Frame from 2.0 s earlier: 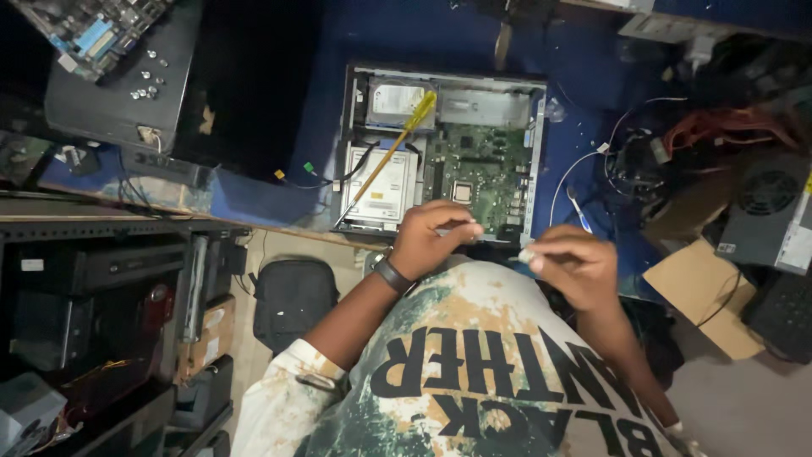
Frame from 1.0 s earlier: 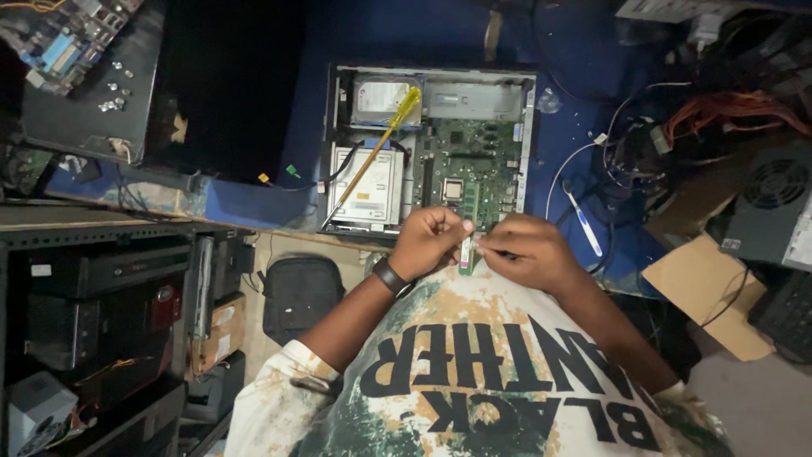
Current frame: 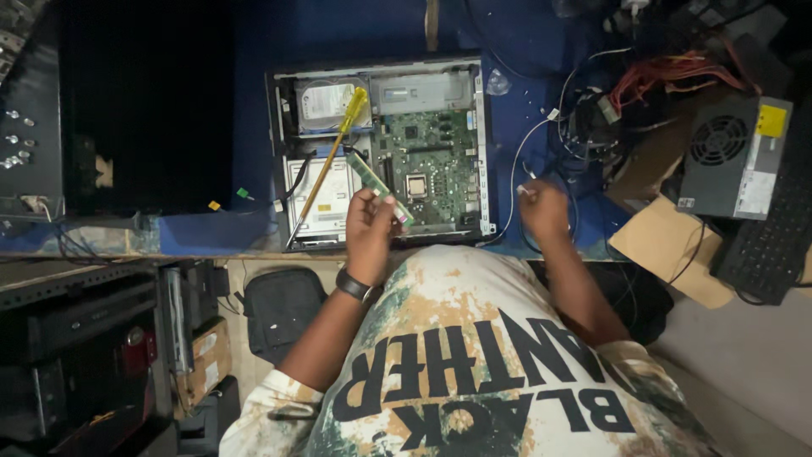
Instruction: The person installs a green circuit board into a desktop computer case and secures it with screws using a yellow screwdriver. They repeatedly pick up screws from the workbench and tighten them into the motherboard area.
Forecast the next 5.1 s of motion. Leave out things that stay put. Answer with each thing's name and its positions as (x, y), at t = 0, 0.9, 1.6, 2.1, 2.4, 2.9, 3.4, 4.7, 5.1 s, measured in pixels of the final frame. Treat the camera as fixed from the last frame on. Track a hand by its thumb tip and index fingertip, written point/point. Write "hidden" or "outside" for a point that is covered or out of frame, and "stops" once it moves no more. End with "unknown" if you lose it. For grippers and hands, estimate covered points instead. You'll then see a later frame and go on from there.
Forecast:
green RAM stick: (379, 189) (428, 235) (431, 211) (390, 183) (384, 178) (383, 174) stops
left hand: (389, 200)/(381, 190) (415, 228)/(420, 211) (356, 216)/(362, 204) (354, 204)/(356, 193) (353, 204)/(355, 193) (352, 204)/(354, 192) (353, 203)/(356, 192) stops
right hand: (521, 182)/(520, 177) (468, 214)/(465, 201) (431, 195)/(432, 192) (386, 174)/(390, 173) (380, 170)/(385, 163) (379, 168)/(384, 163) (381, 166)/(386, 161) (382, 165)/(389, 162) (383, 167)/(384, 158)

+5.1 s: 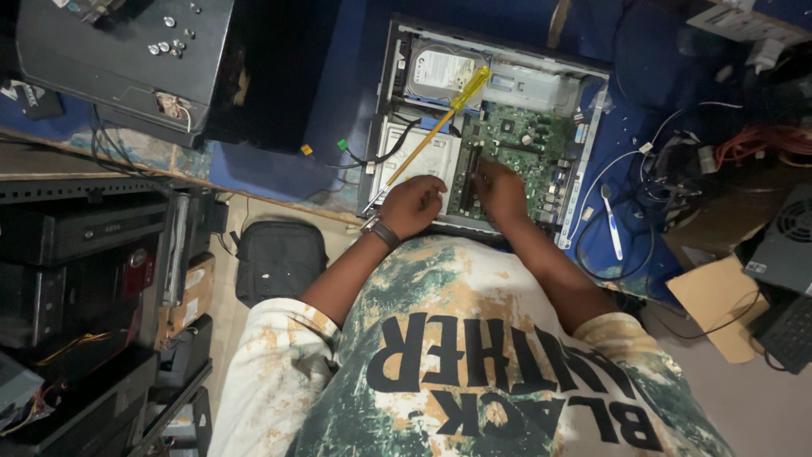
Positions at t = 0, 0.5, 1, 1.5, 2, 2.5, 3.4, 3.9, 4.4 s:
right hand: (471, 171)/(474, 162) (474, 198)/(477, 170) (471, 198)/(478, 162) (471, 206)/(482, 160) (519, 213)/(522, 223) (538, 228)/(541, 216) (532, 231)/(539, 223) stops

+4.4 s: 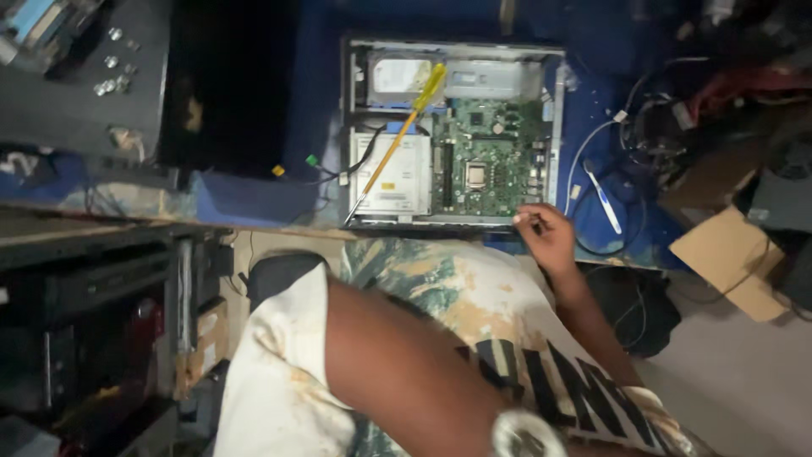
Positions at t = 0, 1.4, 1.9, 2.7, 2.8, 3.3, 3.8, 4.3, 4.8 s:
yellow screwdriver: (401, 136) (397, 132) (402, 138) (487, 231) (489, 231) (493, 231) (488, 222) (507, 196) (507, 194)
right hand: (513, 213)/(515, 205) (535, 200)/(524, 197) (545, 189)/(541, 189) (529, 240)/(525, 234) (528, 240)/(528, 240) (532, 235)/(544, 249) (542, 236)/(547, 242) (558, 214)/(552, 222) (558, 211)/(551, 220)

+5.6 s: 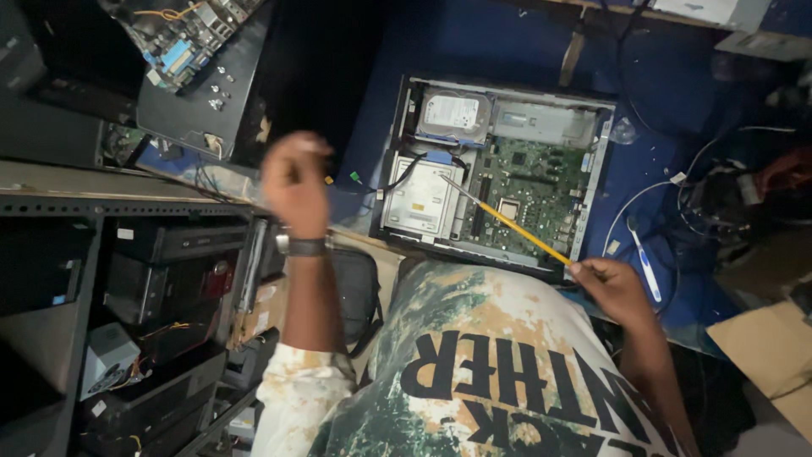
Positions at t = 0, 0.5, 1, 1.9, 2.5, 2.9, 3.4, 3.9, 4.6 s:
yellow screwdriver: (529, 237) (528, 239) (528, 239) (558, 243) (575, 260) (564, 255) (567, 247) (607, 268) (615, 275)
small silver screw: hidden (434, 175) (436, 176) (460, 186) hidden hidden hidden hidden hidden
left hand: (300, 144)/(306, 141) (427, 175)/(439, 172) (431, 179)/(440, 173) (453, 187)/(465, 182) (507, 233)/(519, 217) (538, 249)/(549, 244) (527, 225)/(537, 222) (518, 229)/(516, 230) (532, 225)/(527, 221)
right hand: (568, 265)/(564, 273) (569, 265)/(563, 270) (567, 266)/(561, 273) (637, 302)/(650, 286) (616, 296)/(629, 276) (570, 268)/(579, 247) (590, 265)/(597, 247) (652, 299)/(666, 289) (668, 309)/(684, 301)

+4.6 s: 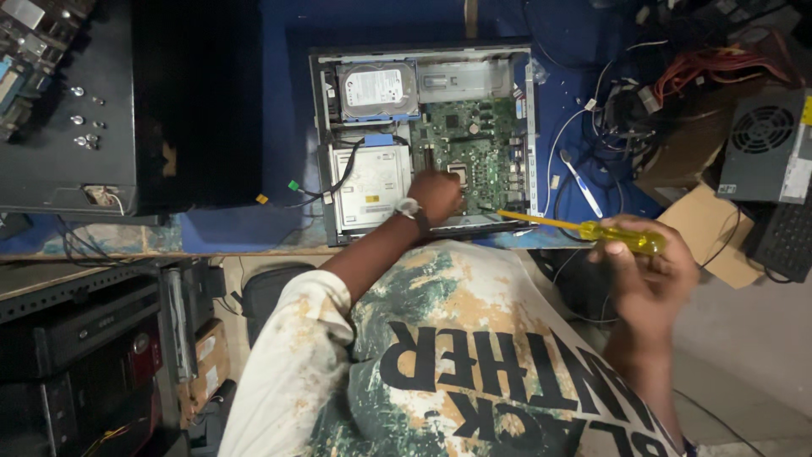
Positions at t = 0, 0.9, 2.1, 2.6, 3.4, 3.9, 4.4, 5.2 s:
yellow screwdriver: (558, 223) (559, 214) (541, 206) (543, 205) (506, 217) (495, 218) (495, 218) (487, 219)
small silver screw: hidden (457, 184) (429, 159) (433, 159) hidden hidden hidden hidden
left hand: (458, 193)/(452, 191) (453, 175)/(464, 172) (427, 160)/(432, 150) (433, 165)/(443, 152) (475, 212)/(480, 209) (467, 217)/(473, 214) (468, 217)/(473, 214) (481, 225)/(483, 214)
right hand: (613, 241)/(623, 230) (642, 249)/(653, 239) (629, 251)/(647, 239) (633, 249)/(647, 237) (533, 229)/(544, 207) (512, 228)/(523, 205) (509, 227)/(521, 205) (478, 221)/(502, 211)

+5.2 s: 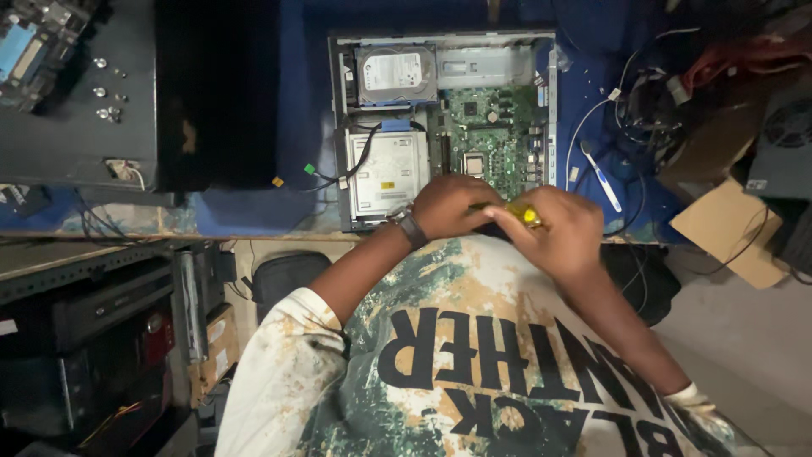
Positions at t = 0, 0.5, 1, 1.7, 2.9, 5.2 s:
yellow screwdriver: (502, 211) (505, 209) (516, 214) (494, 197) (490, 181) hidden
left hand: (496, 217)/(499, 206) (502, 218)/(507, 204) (504, 218)/(510, 201) (493, 208)/(500, 187) (491, 208)/(495, 161) unknown
right hand: (494, 213)/(518, 203) (514, 204)/(549, 208) (502, 219)/(541, 217) (494, 212)/(500, 188) (485, 199)/(501, 171) (451, 343)/(422, 365)

